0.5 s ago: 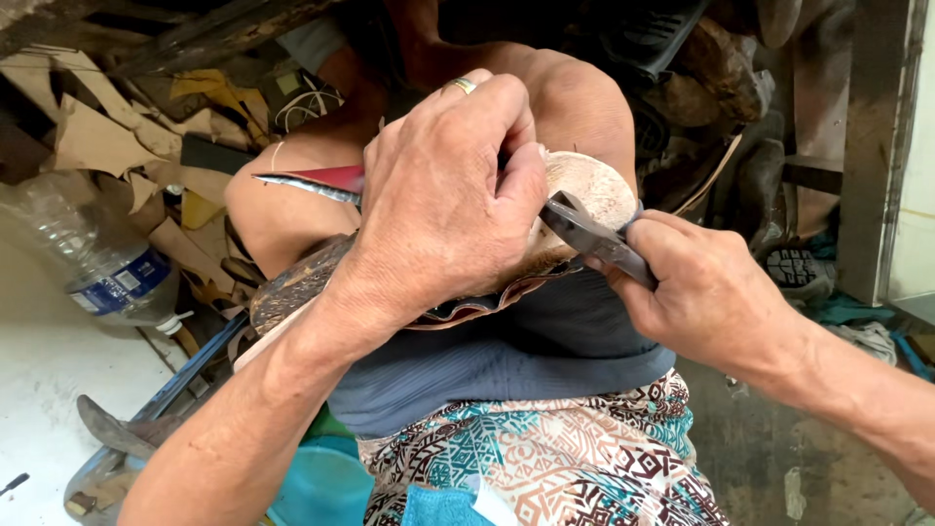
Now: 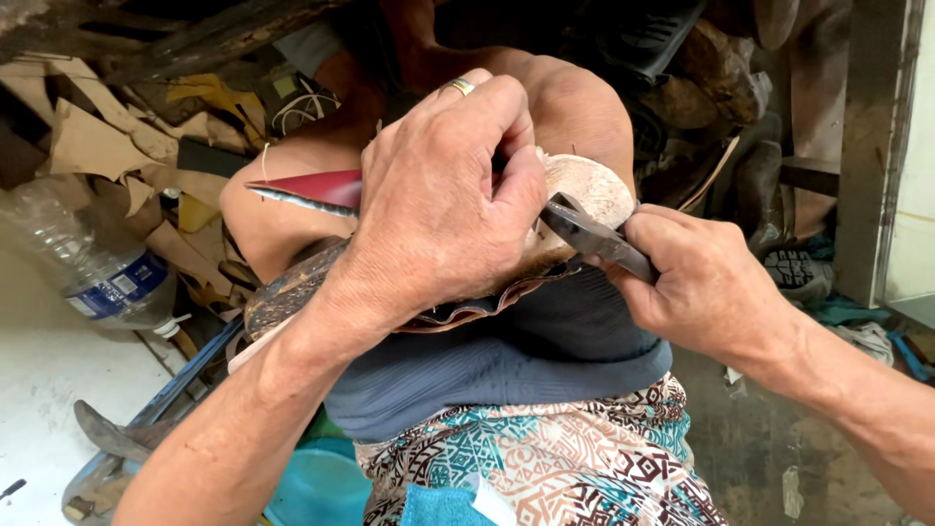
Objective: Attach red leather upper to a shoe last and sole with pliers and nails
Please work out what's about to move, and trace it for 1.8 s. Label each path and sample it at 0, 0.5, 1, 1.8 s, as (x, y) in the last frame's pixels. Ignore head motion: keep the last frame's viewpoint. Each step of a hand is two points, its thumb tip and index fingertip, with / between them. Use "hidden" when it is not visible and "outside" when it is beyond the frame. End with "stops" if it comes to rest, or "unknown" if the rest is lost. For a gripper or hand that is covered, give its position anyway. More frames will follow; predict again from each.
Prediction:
metal pliers: (599, 240) (633, 290) (642, 299) (651, 316)
shoe last with red leather upper: (435, 245) (457, 287) (464, 298) (451, 299)
left hand: (523, 159)/(503, 163) (572, 224)/(549, 216) (573, 255)/(567, 248) (574, 277)/(561, 252)
right hand: (606, 256)/(643, 268) (620, 311)/(673, 327) (633, 323)/(694, 343) (639, 335)/(692, 352)

